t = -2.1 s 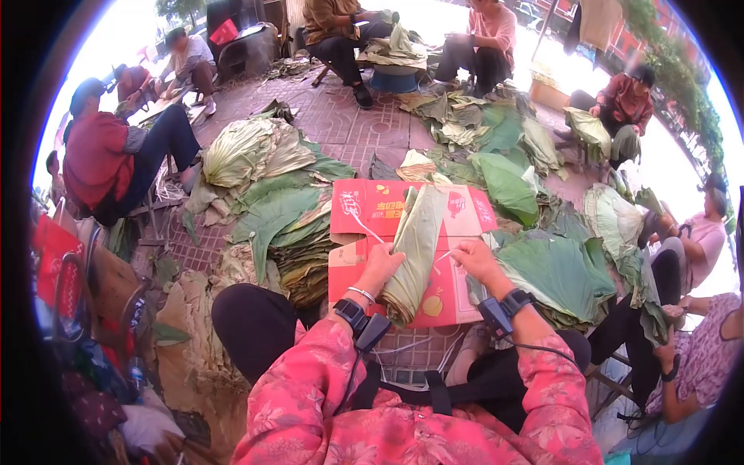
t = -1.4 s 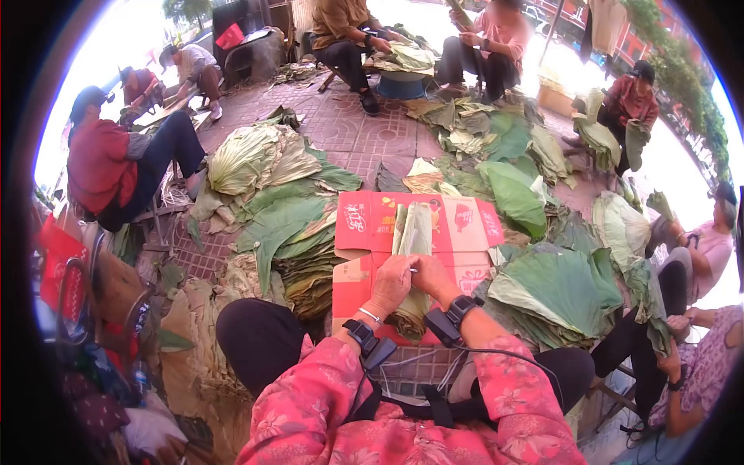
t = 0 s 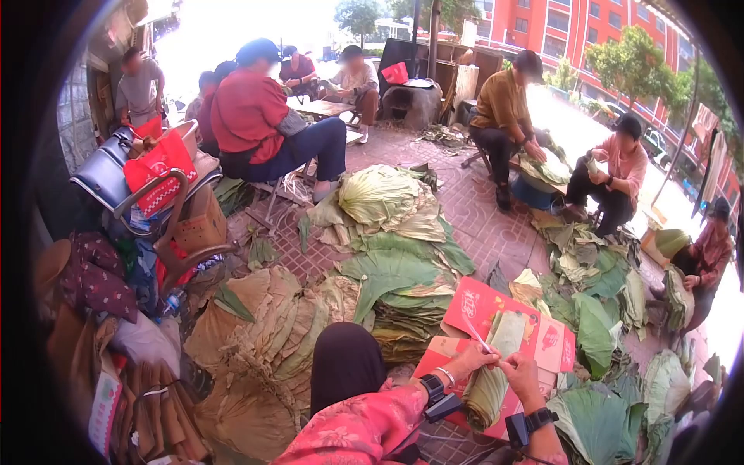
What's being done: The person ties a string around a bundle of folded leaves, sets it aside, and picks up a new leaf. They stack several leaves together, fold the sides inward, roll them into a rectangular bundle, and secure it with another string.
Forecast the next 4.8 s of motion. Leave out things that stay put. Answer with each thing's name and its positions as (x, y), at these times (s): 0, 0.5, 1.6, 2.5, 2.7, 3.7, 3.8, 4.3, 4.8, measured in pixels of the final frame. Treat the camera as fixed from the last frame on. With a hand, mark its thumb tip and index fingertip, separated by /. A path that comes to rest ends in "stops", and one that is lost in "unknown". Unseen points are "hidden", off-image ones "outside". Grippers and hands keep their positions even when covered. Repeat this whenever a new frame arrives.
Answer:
white string: (488, 349) (495, 374) (496, 366) (497, 369) (493, 372) (497, 370) (497, 372) (496, 372) (492, 376)
left hand: (498, 357)/(499, 358) (498, 363)/(502, 359) (500, 377)/(493, 376) (497, 372)/(496, 370) (494, 375)/(495, 373) (494, 370)/(496, 368) (495, 372)/(498, 371) (497, 373)/(495, 369) (483, 373)/(484, 368)
right hand: (502, 365)/(506, 365) (503, 368)/(500, 360) (506, 368)/(506, 371) (501, 377)/(502, 372) (496, 384)/(496, 380) (493, 379)/(493, 376) (494, 380)/(494, 377) (497, 376)/(497, 374) (506, 379)/(507, 379)

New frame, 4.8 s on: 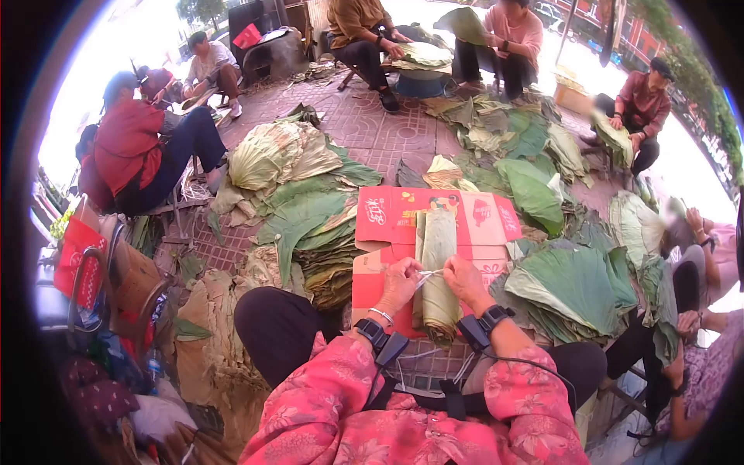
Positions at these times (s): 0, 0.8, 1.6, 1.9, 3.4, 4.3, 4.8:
rolled bundle of pale leaves: (438, 270) (437, 242) (427, 233) (436, 241) hidden hidden hidden
white string: (430, 274) (434, 239) (431, 247) (434, 243) hidden hidden hidden
large deep green lotus leaf: (566, 287) (566, 287) (566, 287) (566, 287) (571, 284) (549, 250) (447, 235)
left hand: (419, 275)/(418, 269) (430, 256)/(415, 234) (443, 235)/(438, 216) (407, 233)/(401, 222) (436, 281)/(435, 266) (505, 224)/(510, 214) (374, 275)/(385, 263)
right hand: (446, 271)/(448, 271) (458, 253)/(466, 236) (427, 274)/(441, 249) (441, 265)/(462, 250) (600, 333)/(601, 328) (602, 230)/(605, 221) (463, 289)/(462, 278)

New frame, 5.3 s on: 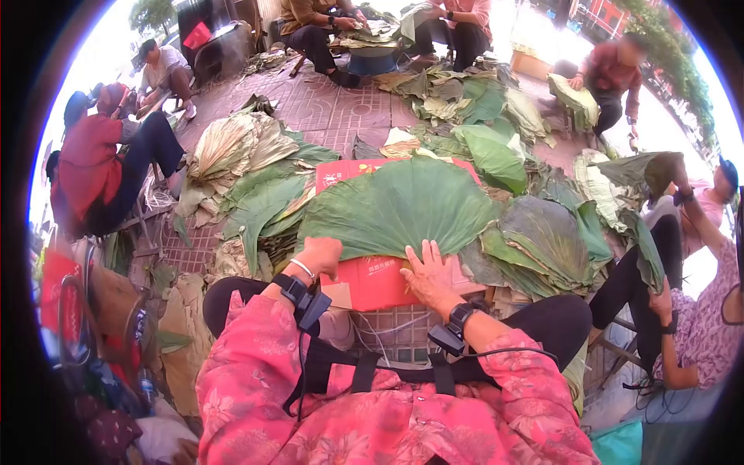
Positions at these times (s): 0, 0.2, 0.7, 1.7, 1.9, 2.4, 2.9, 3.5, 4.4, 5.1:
large deep green lotus leaf: (398, 209) (402, 211) (413, 210) (367, 242) stops
grey-brown dried lotus leaf: (643, 172) (643, 172) (643, 172) (539, 203) (494, 197) (423, 164) (394, 193) (403, 192) (408, 209) (404, 206)
left hand: (334, 275)/(330, 263) (350, 263)/(325, 259) (335, 251)/(325, 230) (429, 237)/(417, 184) (435, 198)/(426, 127) (356, 131)/(360, 126) (354, 146)/(356, 139) (342, 233)/(352, 220) (405, 269)/(397, 238) unknown
right hand: (403, 273)/(412, 248) (399, 278)/(408, 249) (413, 277)/(417, 245) (581, 208)/(571, 203) (545, 200)/(531, 192) (499, 152)/(497, 143) (403, 252)/(418, 218) (448, 236)/(435, 225) (436, 266)/(438, 236) (572, 286)/(569, 268)

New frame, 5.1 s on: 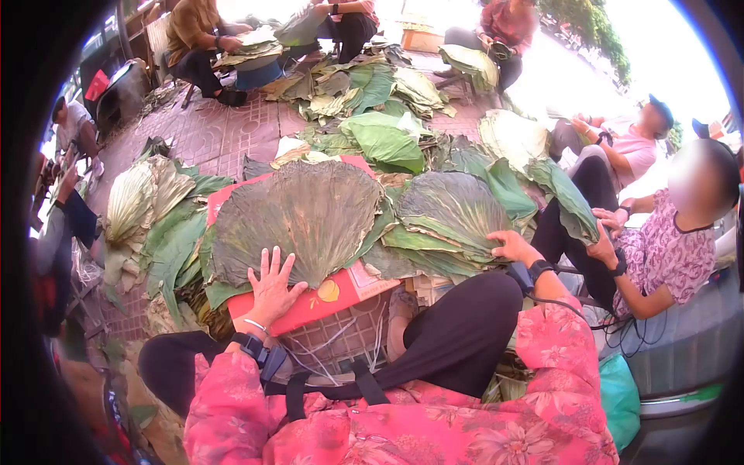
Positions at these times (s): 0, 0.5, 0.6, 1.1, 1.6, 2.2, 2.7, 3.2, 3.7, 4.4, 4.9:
dark lotus leaf with yellow-green streaks: (451, 209) (460, 197) (474, 196) (270, 401) (256, 303) (268, 227) (274, 235) (272, 232) (285, 226) (290, 226) (303, 225)
right hand: (494, 254)/(487, 237) (515, 213)/(513, 207) (525, 191)/(522, 188) (427, 199)/(413, 176) (387, 201)/(379, 199) (336, 251)/(326, 240) (329, 280)/(320, 269) (307, 243)/(308, 213) (348, 209)/(360, 200) (353, 207)/(364, 211) (391, 203)/(400, 190)

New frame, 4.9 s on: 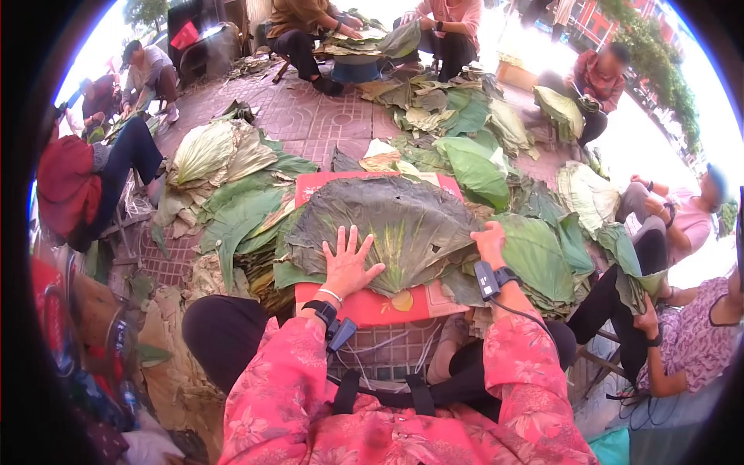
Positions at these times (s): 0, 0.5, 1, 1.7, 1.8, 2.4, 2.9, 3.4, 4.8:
light green lotus leaf: (535, 256) (535, 256) (535, 256) (535, 256) (535, 256) (529, 243) (558, 221) (526, 240) (390, 228)
right hand: (475, 232)/(486, 222) (408, 243)/(415, 220) (421, 238)/(430, 219) (541, 302)/(542, 282) (546, 301)/(546, 283) (560, 268)/(557, 263) (601, 218)/(599, 213) (559, 257)/(554, 254) (389, 291)/(387, 273)

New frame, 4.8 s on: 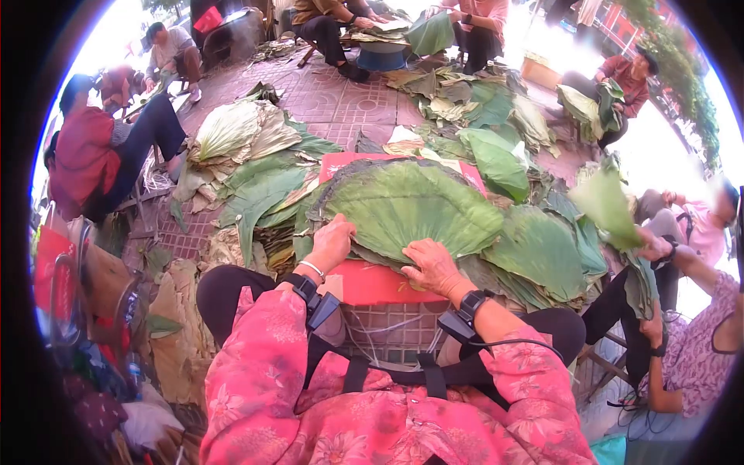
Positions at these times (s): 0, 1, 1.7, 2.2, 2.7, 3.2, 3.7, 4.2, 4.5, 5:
large deep green lotus leaf: (303, 232) (303, 232) (303, 232) (303, 232) (303, 232) (303, 232) (298, 233) (301, 217) (392, 198) (398, 209)
dark lotus leaf with yellow-green streaks: (355, 172) (355, 172) (355, 172) (355, 163) (351, 160) (344, 171) (349, 173) (356, 169) (419, 169) (412, 170)
light green lotus leaf: (413, 209) (410, 207) (406, 212) (379, 209) (379, 205) (371, 219) (372, 218) (377, 213) (432, 202) (430, 190)
left hand: (346, 237)/(350, 234) (423, 251)/(426, 238) (440, 244)/(441, 215) (407, 194)/(408, 183) (414, 233)/(414, 222) (344, 243)/(331, 230) (299, 238)/(324, 250) (334, 224)/(308, 224) (387, 234)/(396, 213) (391, 249)/(404, 222)
right hand: (408, 269)/(407, 252) (472, 250)/(470, 250) (467, 237)/(475, 228) (440, 254)/(434, 232) (418, 216)/(421, 201) (387, 237)/(394, 209) unknown

